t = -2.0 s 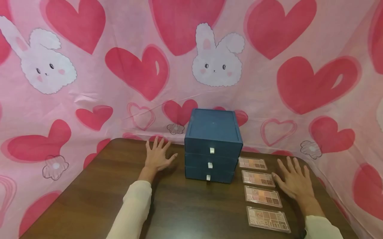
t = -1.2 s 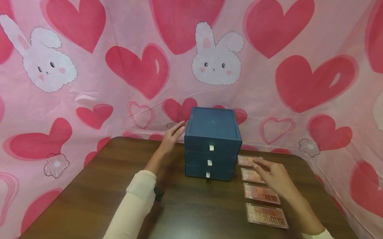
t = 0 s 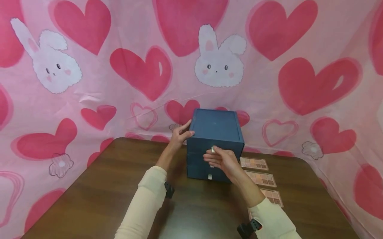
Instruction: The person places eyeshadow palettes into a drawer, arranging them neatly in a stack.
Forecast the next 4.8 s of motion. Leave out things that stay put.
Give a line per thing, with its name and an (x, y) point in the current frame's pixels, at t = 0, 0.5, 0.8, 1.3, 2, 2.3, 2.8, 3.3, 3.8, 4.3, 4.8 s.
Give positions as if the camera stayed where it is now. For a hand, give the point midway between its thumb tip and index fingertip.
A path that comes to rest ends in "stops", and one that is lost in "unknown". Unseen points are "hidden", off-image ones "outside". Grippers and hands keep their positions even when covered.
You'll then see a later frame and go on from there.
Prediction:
blue drawer with white pull tab: (215, 147) (214, 149) (215, 150) (215, 153) (216, 158) (215, 160) (215, 163) (215, 167) stops
right hand: (210, 150) (210, 153) (210, 155) (209, 160) (209, 170) (208, 174) (208, 183) (207, 191) (212, 192) (241, 200) (261, 189)

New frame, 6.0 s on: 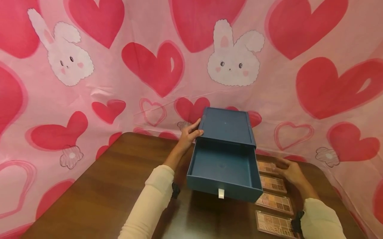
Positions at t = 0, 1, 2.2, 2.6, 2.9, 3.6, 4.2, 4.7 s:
pink and brown eyeshadow palette: (265, 167) (265, 167) (269, 165) (270, 165) (272, 166) (277, 170) (282, 169) (275, 165)
right hand: (277, 165) (271, 170) (276, 168) (279, 169) (281, 171) (285, 175) (294, 174) (288, 170)

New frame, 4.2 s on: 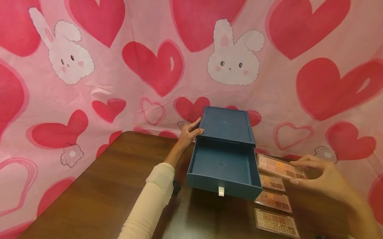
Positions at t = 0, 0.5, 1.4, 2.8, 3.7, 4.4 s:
pink and brown eyeshadow palette: (281, 168) (275, 164) (233, 158) (213, 165) stops
right hand: (293, 174) (287, 170) (243, 162) (221, 170) (239, 162) (264, 171)

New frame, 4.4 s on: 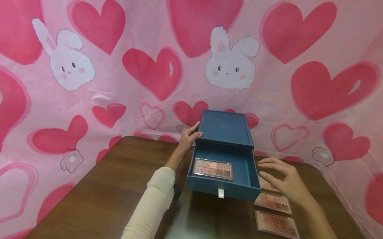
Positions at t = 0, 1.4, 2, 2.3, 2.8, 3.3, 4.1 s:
right hand: (262, 172) (279, 186) (276, 188) (276, 188) (277, 187) (281, 186) (283, 184)

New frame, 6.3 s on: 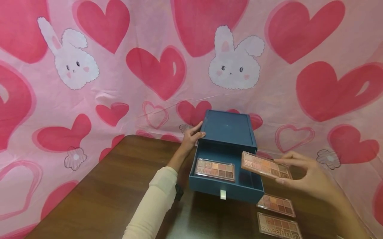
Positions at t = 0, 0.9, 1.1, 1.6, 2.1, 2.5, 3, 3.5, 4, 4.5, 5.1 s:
peach and brown eyeshadow palette: (266, 167) (235, 161) (233, 160) (222, 162) (219, 165) stops
right hand: (277, 173) (245, 166) (242, 165) (231, 165) (227, 169) (227, 169) (230, 164) (252, 167) (268, 181) (278, 198) (289, 206)

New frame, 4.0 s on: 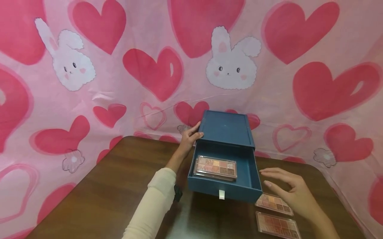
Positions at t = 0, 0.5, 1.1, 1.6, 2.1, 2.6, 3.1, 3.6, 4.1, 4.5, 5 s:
pink and orange eyeshadow palette: (274, 203) (274, 203) (274, 203) (273, 204) (274, 204) (276, 201) (277, 196) (277, 185) (280, 178) (283, 173) (262, 167)
right hand: (266, 181) (276, 198) (287, 205) (286, 208) (285, 208) (287, 206) (288, 199) (290, 190) (295, 184) (300, 180) (277, 173)

